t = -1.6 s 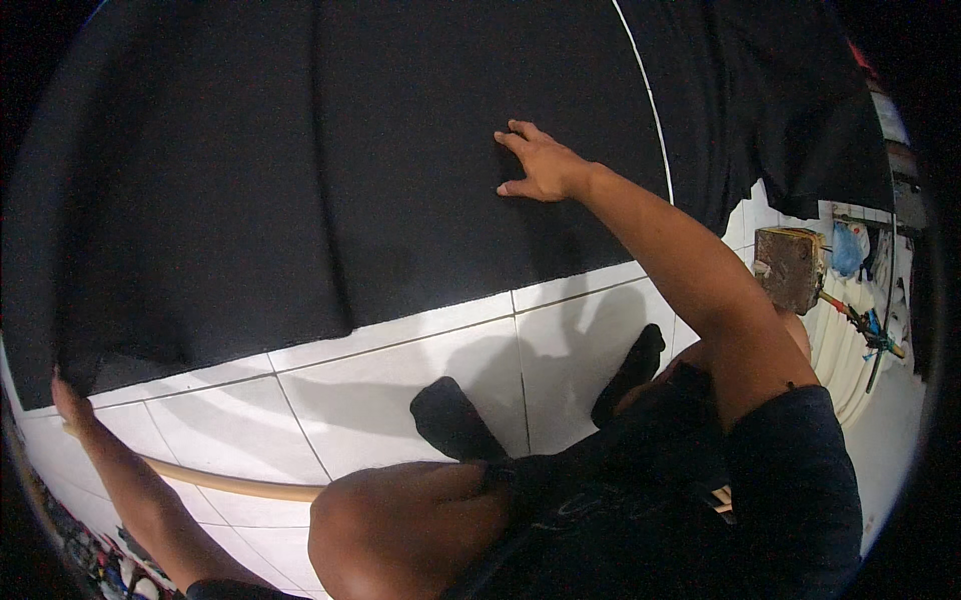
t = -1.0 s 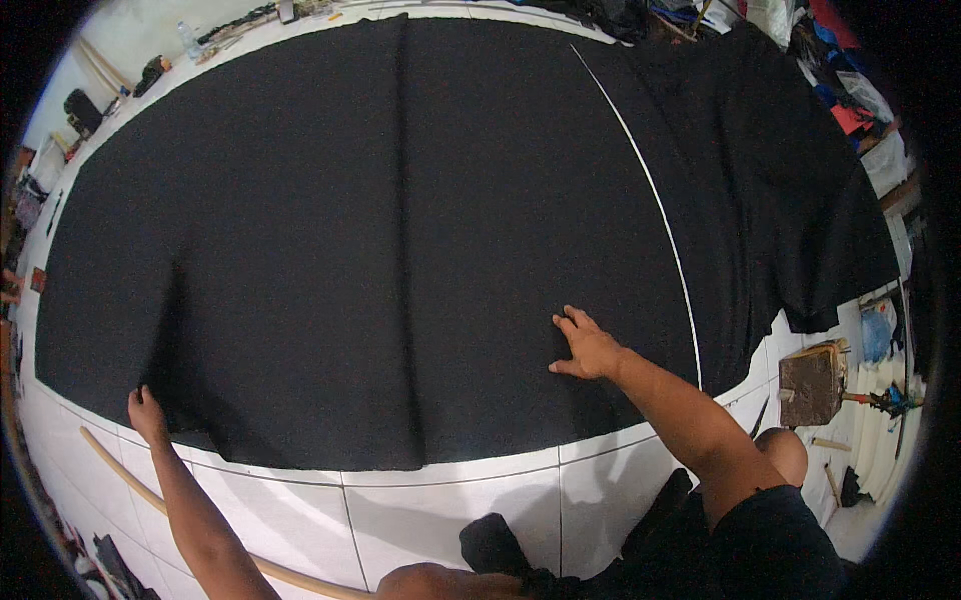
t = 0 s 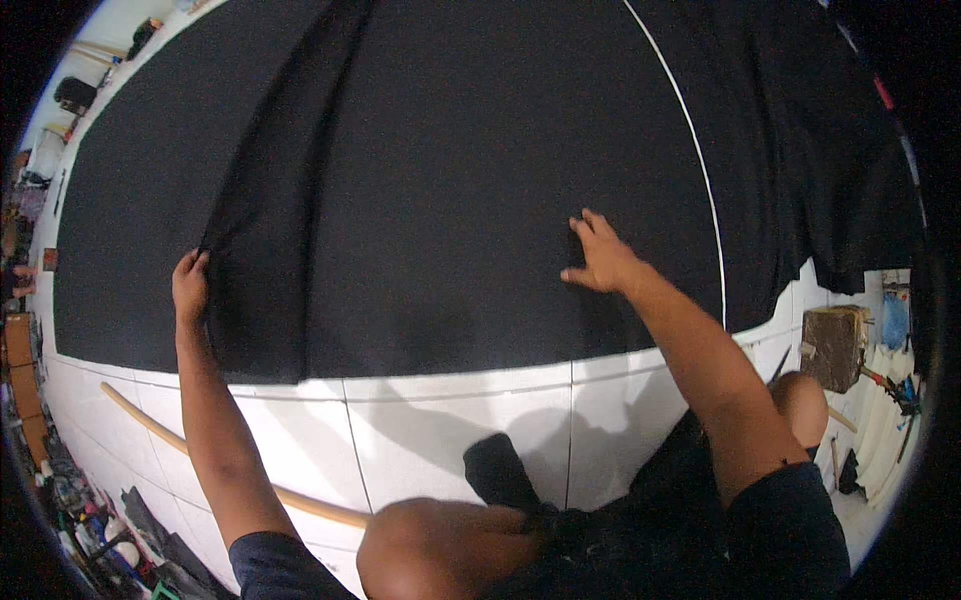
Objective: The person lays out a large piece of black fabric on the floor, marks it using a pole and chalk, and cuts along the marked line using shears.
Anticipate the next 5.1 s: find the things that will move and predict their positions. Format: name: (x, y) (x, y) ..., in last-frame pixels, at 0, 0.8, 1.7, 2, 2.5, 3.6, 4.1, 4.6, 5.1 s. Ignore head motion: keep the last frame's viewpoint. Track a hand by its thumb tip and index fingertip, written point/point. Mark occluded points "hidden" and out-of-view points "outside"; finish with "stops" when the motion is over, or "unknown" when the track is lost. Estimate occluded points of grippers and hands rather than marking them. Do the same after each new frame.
large black fabric: (466, 157) (477, 144) (488, 139) stops
black-handled shears: (782, 364) (782, 364) (782, 364) (782, 364) (763, 395) (761, 369) (659, 202) (571, 275) (487, 375)
left hand: (205, 253)/(204, 247) (274, 267)/(252, 250) (333, 343)/(312, 316) (337, 439)/(321, 415) (234, 504)/(216, 483) (400, 343)/(402, 309) (405, 360)/(409, 326) (404, 365)/(408, 334) (394, 373)/(395, 359)
right hand: (574, 277)/(583, 218) (571, 271)/(582, 226) (670, 480)/(671, 475) (741, 413)/(760, 409) (725, 398)/(730, 405) (706, 427)/(717, 414) (640, 295)/(656, 305) (568, 307)/(584, 334) (515, 410)/(530, 426)

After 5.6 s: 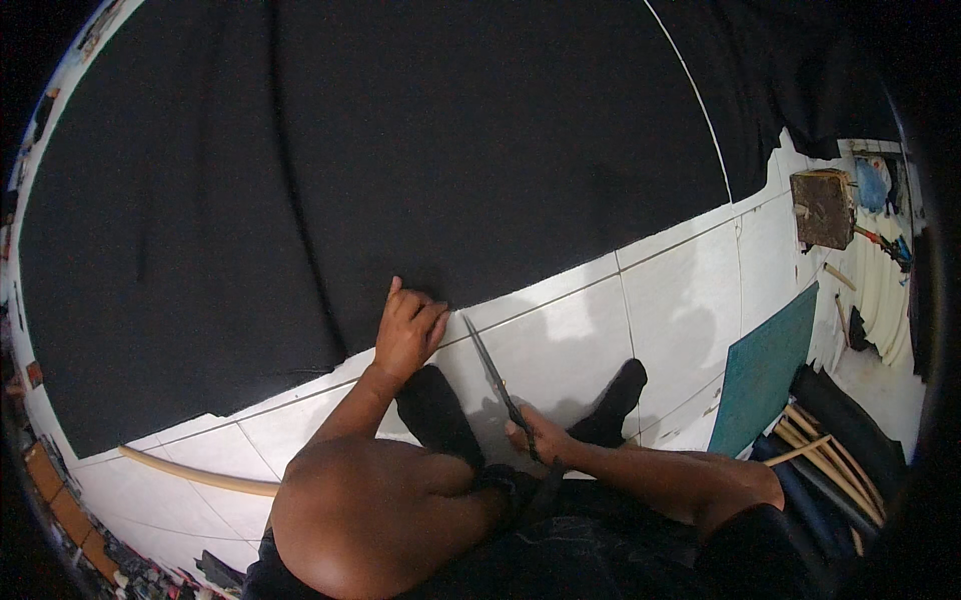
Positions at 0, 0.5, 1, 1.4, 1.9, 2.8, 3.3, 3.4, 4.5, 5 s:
black-handled shears: (499, 384) (467, 360) (465, 355) (462, 355) (465, 355) stops
right hand: (502, 430)/(506, 428) (480, 401)/(484, 401) (476, 394)/(481, 393) (471, 393)/(480, 392) (475, 395)/(484, 400) (471, 395)/(484, 402) (470, 395)/(480, 401) (470, 396)/(481, 401) (471, 394)/(486, 401) (469, 388)/(481, 395)

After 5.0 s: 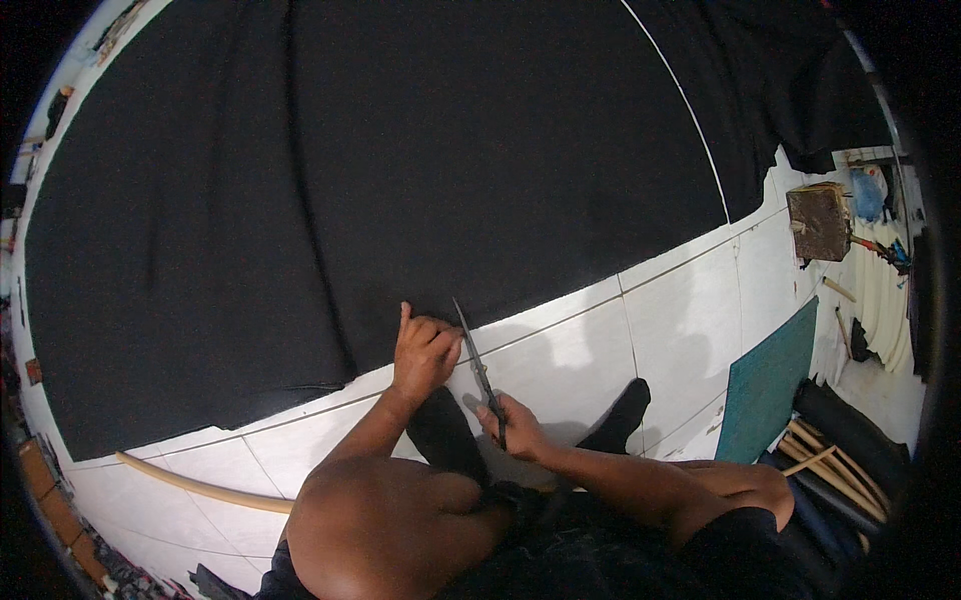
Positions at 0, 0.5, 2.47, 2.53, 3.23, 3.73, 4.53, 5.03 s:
large black fabric: (466, 132) (454, 127) (445, 120) (441, 120) (439, 114) (409, 98) stops
black-handled shears: (480, 371) (474, 366) (461, 328) (458, 328) (451, 297) (437, 260) (413, 207) (412, 190)
left hand: (453, 341)/(454, 335) (451, 342)/(454, 336) (464, 370)/(464, 334) (462, 371)/(463, 335) (469, 377)/(459, 346) (471, 371)/(462, 346) (474, 371)/(468, 336) (481, 369)/(474, 330)
right hand: (475, 409)/(486, 416) (473, 406)/(486, 415) (456, 364)/(467, 382) (456, 364)/(467, 384) (445, 332)/(462, 352) (430, 293)/(451, 320) (407, 233)/(425, 262) (409, 213)/(423, 239)

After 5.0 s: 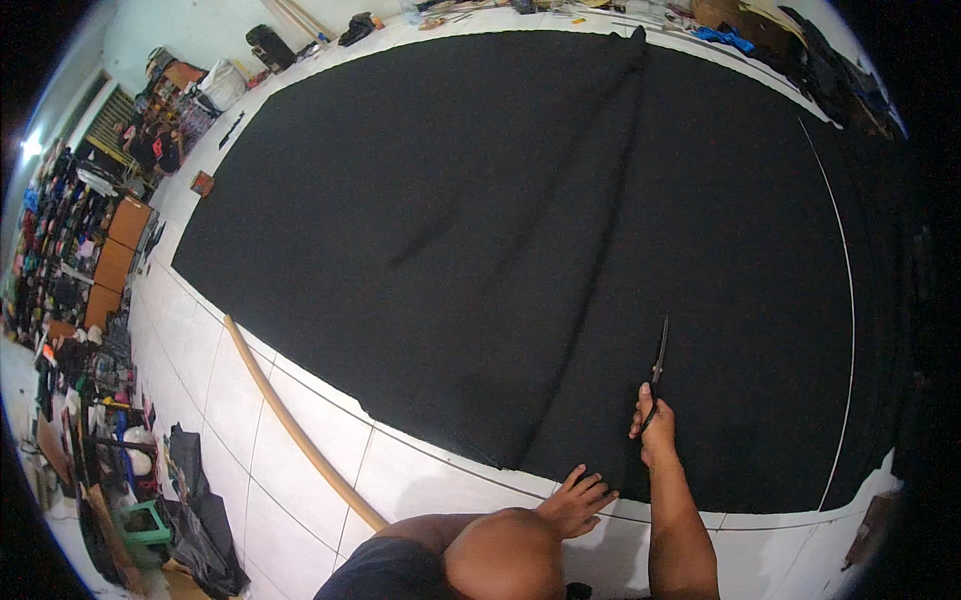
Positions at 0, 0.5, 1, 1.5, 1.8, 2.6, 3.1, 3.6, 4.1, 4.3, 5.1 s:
black-handled shears: (658, 369) (652, 367) (663, 345) (663, 339) (670, 304) (674, 271) (677, 244) (677, 227) (675, 228) (677, 230) (671, 237)
left hand: (598, 520)/(618, 491) (594, 517)/(613, 489) (591, 521)/(609, 496) (592, 521)/(609, 496) (592, 522)/(608, 498) (584, 527)/(606, 503) (582, 531)/(604, 507) (584, 529)/(606, 506) (652, 289)/(634, 248) (662, 300)/(639, 252) (657, 326)/(632, 280)
right hand: (646, 384)/(639, 407) (642, 380)/(635, 401) (647, 358)/(643, 386) (649, 350)/(645, 382) (657, 312)/(651, 343) (664, 274)/(659, 305) (664, 245)/(663, 277) (664, 230)/(663, 257) (662, 234)/(661, 262) (666, 239)/(665, 268) (662, 250)/(665, 271)

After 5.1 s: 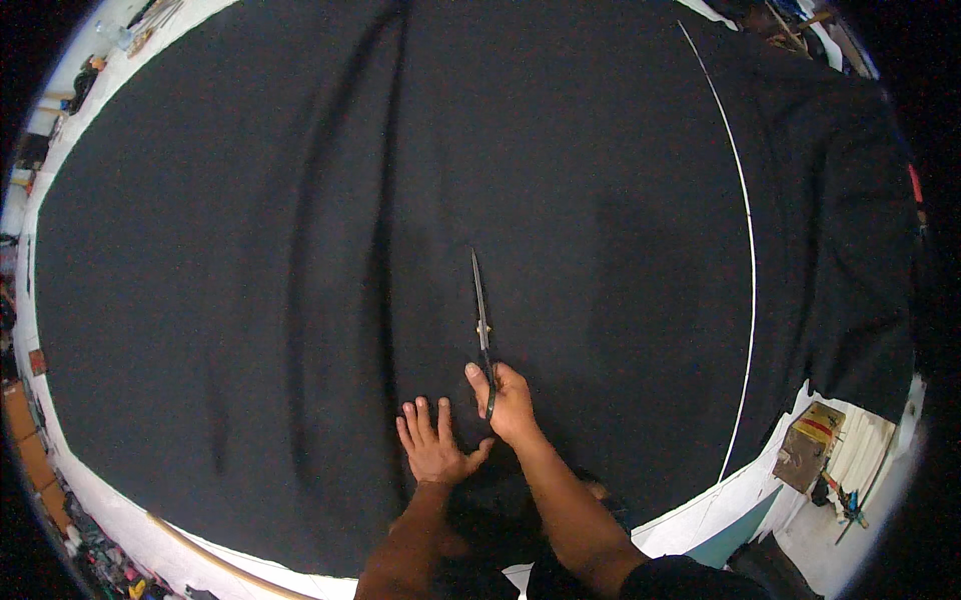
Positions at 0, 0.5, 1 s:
black-handled shears: (483, 328) (483, 341) (481, 295)
right hand: (471, 367)/(481, 390) (466, 379)/(474, 394) (466, 331)/(476, 354)

